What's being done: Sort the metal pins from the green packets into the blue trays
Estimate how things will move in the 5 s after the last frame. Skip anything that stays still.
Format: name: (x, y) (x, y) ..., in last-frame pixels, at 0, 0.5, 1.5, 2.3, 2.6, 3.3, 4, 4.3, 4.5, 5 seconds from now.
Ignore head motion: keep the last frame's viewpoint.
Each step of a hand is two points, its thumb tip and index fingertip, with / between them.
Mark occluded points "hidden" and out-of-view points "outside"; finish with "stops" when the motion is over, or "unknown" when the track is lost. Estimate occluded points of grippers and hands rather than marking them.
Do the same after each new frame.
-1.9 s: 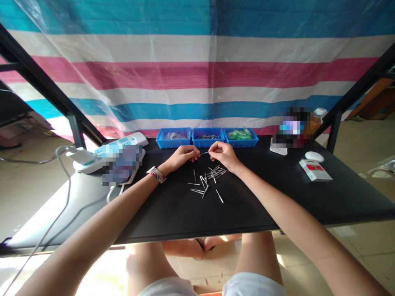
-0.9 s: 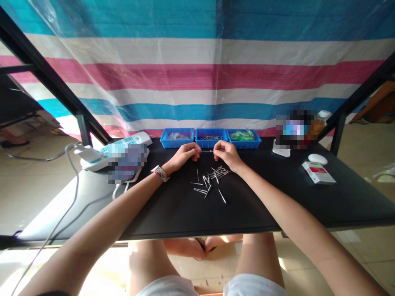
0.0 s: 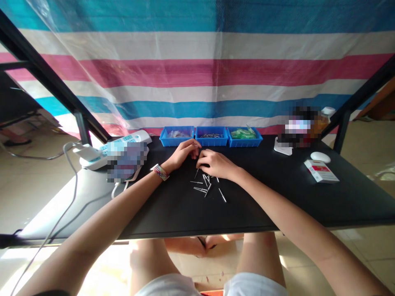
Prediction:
thin silver metal pin: (197, 172) (206, 151) (206, 150) (213, 136) hidden hidden hidden hidden hidden hidden
thin silver metal pin: hidden hidden hidden hidden (215, 169) (208, 150) stops
left hand: (199, 146)/(200, 148) (202, 148)/(201, 156) (204, 153)/(201, 154) (201, 150)/(199, 151) (201, 150)/(199, 152) (202, 149)/(201, 153) (203, 147)/(202, 155) (203, 152)/(201, 153) stops
right hand: (201, 166)/(197, 169) (209, 152)/(210, 152) (210, 150)/(212, 149) (218, 139)/(216, 140) (213, 166)/(214, 165) (213, 148)/(211, 149) (210, 150)/(213, 150) (210, 151)/(213, 151) (211, 150)/(213, 151) (209, 151)/(212, 148)

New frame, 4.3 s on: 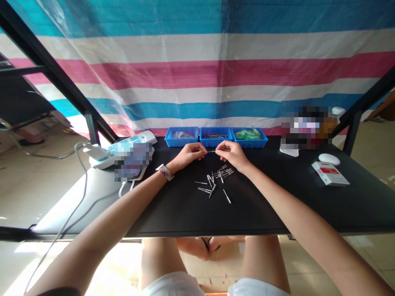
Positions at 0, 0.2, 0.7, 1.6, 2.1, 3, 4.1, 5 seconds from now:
thin silver metal pin: (211, 151) (211, 152) (211, 150) (211, 151) (237, 164) (214, 148) (210, 153) (210, 151)
right hand: (214, 151)/(217, 152) (215, 151)/(217, 152) (213, 151)/(216, 148) (215, 152)/(218, 151) (227, 144)/(229, 147) (219, 149)/(221, 148) (213, 151)/(216, 150) (213, 152)/(215, 152)

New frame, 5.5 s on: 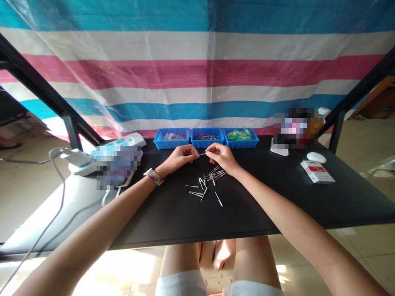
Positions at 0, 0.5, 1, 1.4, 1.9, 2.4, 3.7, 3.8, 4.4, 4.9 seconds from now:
thin silver metal pin: (202, 154) (212, 140) hidden hidden hidden hidden hidden hidden hidden hidden
thin silver metal pin: hidden hidden (214, 169) (213, 167) (204, 157) (204, 156) (203, 156) (204, 156) (209, 144) hidden
right hand: (205, 154)/(207, 152) (211, 142)/(214, 143) (216, 166)/(215, 166) (220, 167)/(218, 167) (207, 159)/(211, 156) (205, 158)/(209, 156) (206, 156)/(208, 155) (206, 156)/(208, 156) (214, 148)/(218, 147) (214, 152)/(217, 156)

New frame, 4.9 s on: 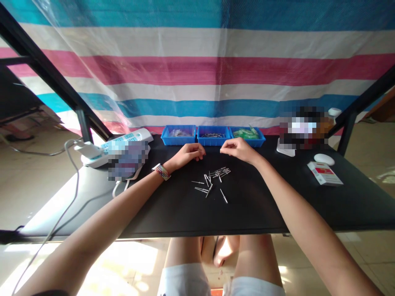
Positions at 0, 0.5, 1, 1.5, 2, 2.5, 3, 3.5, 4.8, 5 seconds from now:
thin silver metal pin: hidden (222, 168) (218, 160) (210, 155) (210, 153) (209, 152) (208, 150) (209, 149) hidden hidden
right hand: (221, 149)/(223, 154) (226, 167)/(224, 167) (223, 163)/(224, 162) (213, 155)/(217, 153) (213, 153)/(217, 152) (213, 149)/(215, 151) (211, 147)/(214, 155) (212, 151)/(214, 150) (223, 144)/(223, 147) (221, 163)/(222, 164)

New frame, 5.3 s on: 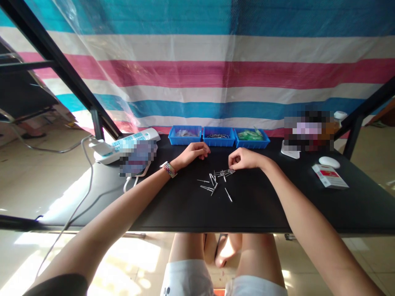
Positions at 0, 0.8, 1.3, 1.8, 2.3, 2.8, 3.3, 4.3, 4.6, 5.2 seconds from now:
thin silver metal pin: (230, 169) (219, 154) (215, 153) (215, 153) (215, 153) (215, 151) (215, 151) hidden hidden hidden
thin silver metal pin: hidden hidden hidden hidden hidden hidden hidden (222, 172) (222, 171) (214, 158)
right hand: (231, 169)/(230, 170) (222, 157)/(224, 156) (216, 154)/(219, 153) (218, 153)/(220, 152) (218, 154)/(220, 152) (218, 153)/(220, 152) (217, 153)/(219, 153) (229, 142)/(228, 144) (223, 171)/(223, 169) (217, 161)/(219, 160)

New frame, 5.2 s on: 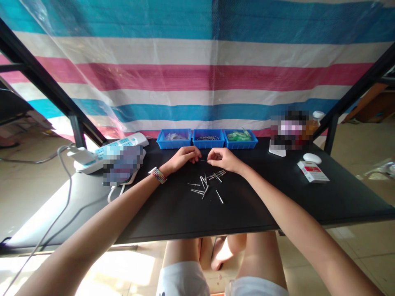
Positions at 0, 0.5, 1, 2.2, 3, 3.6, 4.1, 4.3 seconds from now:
thin silver metal pin: (204, 160) (205, 156) (205, 153) (213, 137) hidden hidden hidden hidden
thin silver metal pin: hidden hidden hidden (222, 174) (222, 174) (221, 173) (216, 162) (209, 155)
right hand: (207, 163)/(209, 162) (206, 157)/(210, 156) (207, 154)/(211, 150) (215, 140)/(216, 141) (220, 170)/(215, 171) (224, 173)/(221, 173) (221, 163)/(221, 162) (213, 158)/(215, 156)

